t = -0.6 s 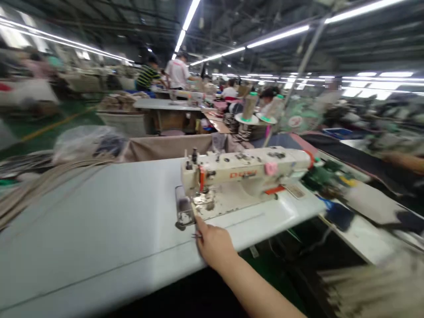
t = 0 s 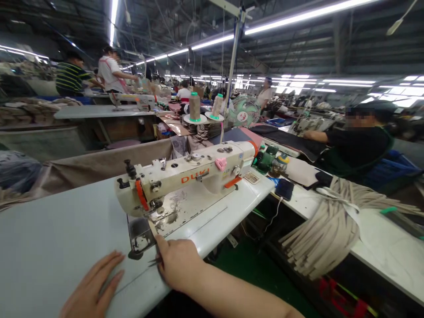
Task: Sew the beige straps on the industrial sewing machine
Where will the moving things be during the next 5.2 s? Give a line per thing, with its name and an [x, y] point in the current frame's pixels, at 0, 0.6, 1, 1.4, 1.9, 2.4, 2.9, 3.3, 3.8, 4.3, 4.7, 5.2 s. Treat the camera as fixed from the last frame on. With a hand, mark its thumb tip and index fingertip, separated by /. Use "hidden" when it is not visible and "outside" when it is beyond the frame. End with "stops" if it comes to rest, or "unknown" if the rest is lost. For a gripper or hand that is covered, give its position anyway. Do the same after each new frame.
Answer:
beige strap: [154, 230] [154, 230] [153, 230] [154, 231] [154, 231] [150, 226] [146, 220] [138, 214] [130, 191] [116, 195] [109, 203] [102, 219]
pink thread snips: [156, 261] [158, 262] [158, 262] [158, 262] [160, 256] [178, 237] stops
right hand: [158, 262]/[159, 238] [157, 265]/[160, 244] [156, 266]/[160, 243] [156, 267]/[160, 243] [163, 256]/[161, 243] [184, 236]/[175, 228] stops

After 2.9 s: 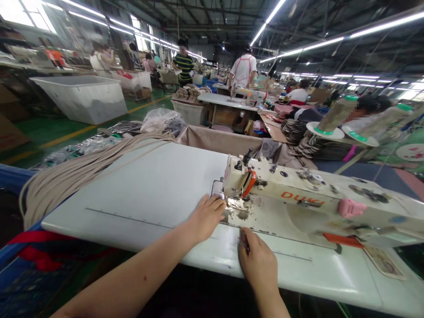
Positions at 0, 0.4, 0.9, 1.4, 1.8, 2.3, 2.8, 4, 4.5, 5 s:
beige strap: [225, 202] [222, 193] [224, 171] [215, 168] [210, 172] [203, 180] [201, 196] [220, 235] [222, 236] [225, 238]
pink thread snips: [244, 241] [245, 242] [246, 243] [246, 243] [245, 243] [245, 244] [248, 249] hidden hidden outside
left hand: [223, 216]/[227, 205] [221, 204]/[227, 202] [228, 191]/[234, 188] [224, 196]/[225, 195] [220, 200]/[220, 202] [223, 210]/[222, 211] [225, 227]/[225, 222] [219, 234]/[222, 228] unknown
right hand: [248, 242]/[243, 229] [247, 241]/[243, 230] [248, 242]/[244, 232] [249, 243]/[244, 233] [248, 243]/[244, 233] [248, 244]/[244, 232] [250, 249]/[244, 237] outside unknown

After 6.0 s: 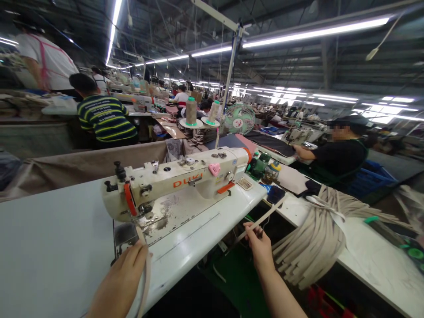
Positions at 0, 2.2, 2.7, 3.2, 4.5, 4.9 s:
beige strap: [148, 269] [144, 232] [137, 233] [135, 226] [122, 191] [119, 188]
beige strap: [255, 224] hidden hidden hidden [141, 247] [141, 243]
pink thread snips: [259, 233] hidden hidden hidden [156, 255] [154, 254]
left hand: [140, 261]/[148, 247] [145, 245]/[149, 239] [137, 255]/[147, 242] [136, 244]/[141, 233] [134, 206]/[133, 200] [129, 207]/[136, 201]

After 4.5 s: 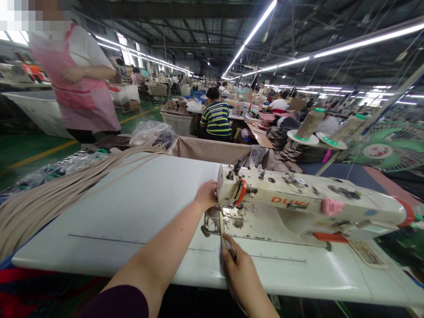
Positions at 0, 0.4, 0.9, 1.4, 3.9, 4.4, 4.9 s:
beige strap: [218, 179] [217, 176] [212, 177] [188, 183] hidden hidden hidden
beige strap: [222, 234] [222, 232] [223, 230] [221, 221] [221, 216] [222, 223] [223, 226]
pink thread snips: [231, 252] [229, 249] [235, 245] [206, 233] hidden [220, 255] [219, 257]
left hand: [221, 195]/[222, 190] [218, 195]/[224, 192] [215, 188]/[213, 192] [196, 204]/[192, 206] unknown
right hand: [224, 247]/[222, 233] [223, 244]/[222, 232] [228, 239]/[227, 229] [208, 228]/[204, 233] [223, 244]/[222, 227] [222, 253]/[223, 232] [217, 256]/[224, 236]

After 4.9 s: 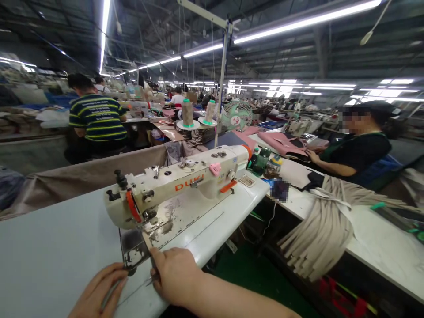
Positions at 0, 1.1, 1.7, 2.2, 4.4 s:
beige strap: [148, 242] [148, 242] [148, 243] [142, 234] [100, 279]
pink thread snips: [154, 276] [154, 275] [172, 252] [173, 250] outside
left hand: [128, 280]/[131, 266] [146, 273]/[147, 250] [151, 265]/[148, 243] [147, 252]/[147, 234] [131, 303]/[136, 295]
right hand: [152, 277]/[153, 251] [153, 279]/[155, 256] [174, 247]/[169, 242] [179, 245]/[170, 238] outside

